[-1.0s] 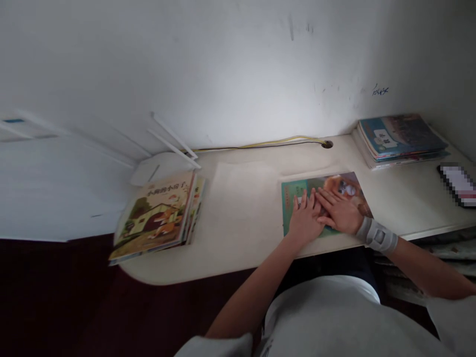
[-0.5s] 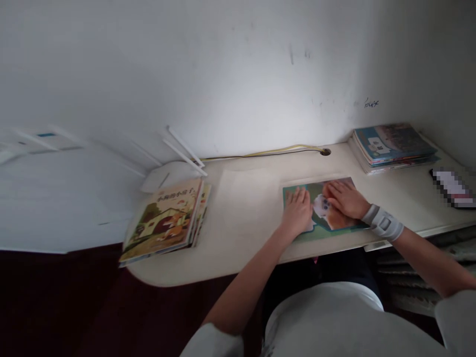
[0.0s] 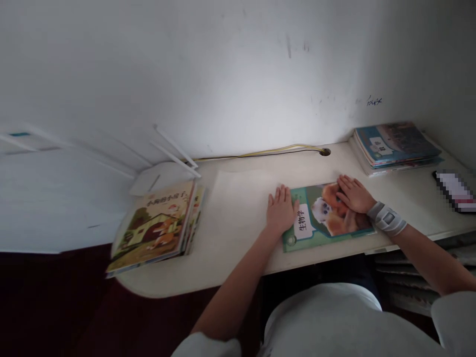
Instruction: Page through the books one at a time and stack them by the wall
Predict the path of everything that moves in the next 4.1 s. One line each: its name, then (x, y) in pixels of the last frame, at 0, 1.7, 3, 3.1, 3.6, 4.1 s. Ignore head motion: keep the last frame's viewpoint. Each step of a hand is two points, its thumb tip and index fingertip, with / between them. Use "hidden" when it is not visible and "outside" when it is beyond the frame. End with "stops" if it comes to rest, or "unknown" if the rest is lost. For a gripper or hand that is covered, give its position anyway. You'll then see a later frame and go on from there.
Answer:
left hand: (296, 200)/(286, 188) (286, 185)/(283, 192) (311, 184)/(308, 187) (311, 184)/(307, 188) (316, 192)/(315, 185) (306, 192)/(299, 182)

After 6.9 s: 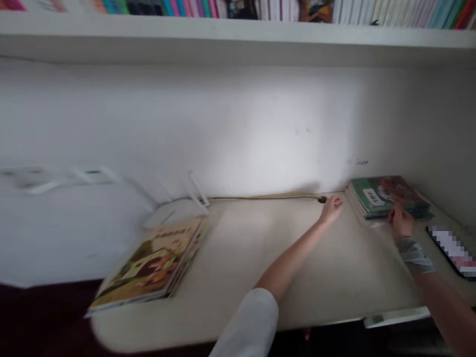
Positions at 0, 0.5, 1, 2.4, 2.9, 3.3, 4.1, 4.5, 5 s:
yellow picture book with house cover: (150, 263) (150, 263) (150, 263) (150, 263) (149, 269) (204, 257) (277, 241) (276, 248) (280, 253)
clear plastic book cover: hidden (246, 245) (276, 248) (303, 249) (296, 251) stops
left hand: (343, 200)/(342, 198) (258, 264)/(246, 251) (261, 256)/(269, 253) (314, 267)/(307, 241) (212, 241)/(196, 233) unknown
right hand: (397, 201)/(390, 215) (301, 260)/(303, 242) (313, 240)/(312, 230) (322, 259)/(320, 236) (336, 233)/(335, 221) (326, 247)/(326, 226) unknown

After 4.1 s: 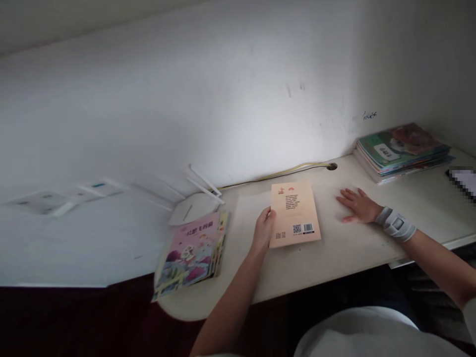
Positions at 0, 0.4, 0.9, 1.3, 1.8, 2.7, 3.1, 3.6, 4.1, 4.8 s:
yellow picture book with house cover: (295, 212) (295, 217) (298, 221) (298, 222) (297, 217) (309, 218) (306, 219) (313, 219) (319, 216) (321, 211)
left hand: (277, 211)/(278, 210) (277, 216)/(278, 208) (277, 223)/(282, 220) (278, 221)/(281, 223) (280, 213)/(280, 201) (332, 229)/(341, 217) (334, 226)/(340, 215) (340, 234)/(349, 222) (346, 232)/(353, 219) (295, 228)/(286, 213)

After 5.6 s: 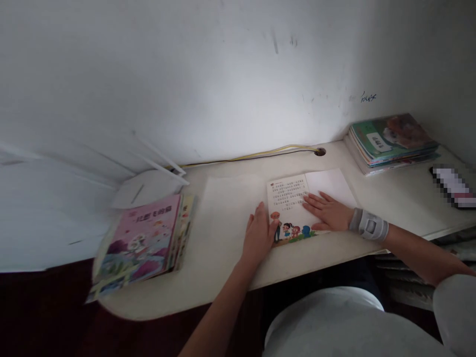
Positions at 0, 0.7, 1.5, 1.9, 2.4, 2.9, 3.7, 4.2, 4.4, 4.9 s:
yellow picture book with house cover: (310, 206) (312, 206) (312, 204) (312, 205) (314, 204) (317, 202) (315, 203) (339, 197) stops
left hand: (274, 220)/(263, 204) (275, 220)/(271, 210) (275, 221)/(270, 208) (276, 221)/(271, 209) (280, 223)/(271, 208) (276, 222)/(268, 207) (271, 188)/(278, 191) (346, 231)/(339, 202) (323, 208)/(316, 192) (314, 205)/(312, 191)
right hand: (310, 229)/(302, 205) (280, 230)/(271, 209) (275, 209)/(270, 194) (297, 188)/(301, 172) (280, 213)/(276, 197) (333, 182)/(332, 170) (337, 221)/(334, 205) (374, 190)/(369, 181) (353, 204)/(353, 189) (311, 191)/(307, 181)

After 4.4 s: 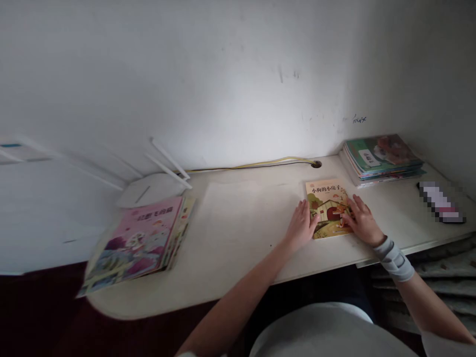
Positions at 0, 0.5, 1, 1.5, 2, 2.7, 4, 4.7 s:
left hand: (316, 216)/(310, 201) (308, 213)/(306, 199) (309, 212)/(308, 200) (314, 215)/(308, 201) (314, 216)/(308, 201) (289, 212)/(278, 201) (293, 212)/(281, 200) (293, 214)/(281, 200)
right hand: (344, 212)/(345, 199) (305, 200)/(303, 191) (326, 195)/(327, 185) (348, 206)/(348, 198) (351, 193)/(340, 184) (299, 211)/(295, 203) (298, 239)/(295, 217) (301, 234)/(296, 217)

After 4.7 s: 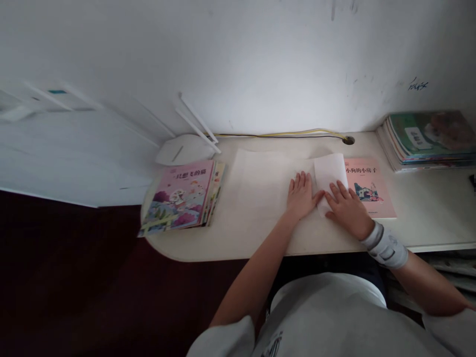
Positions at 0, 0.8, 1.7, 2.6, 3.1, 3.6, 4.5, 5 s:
yellow picture book with house cover: (353, 186) (348, 187) (347, 187) (345, 190) (343, 191) (346, 191) (352, 191) (351, 195)
left hand: (321, 191)/(308, 175) (349, 220)/(347, 195) (342, 215)/(345, 201) (337, 218)/(339, 204) (324, 215)/(316, 196) (286, 183)/(280, 178) (375, 193)/(367, 169) (337, 182)/(327, 169)
right hand: (328, 211)/(324, 194) (331, 170)/(331, 155) (332, 176)/(326, 169) (324, 181)/(323, 161) (322, 182)/(321, 163) unknown

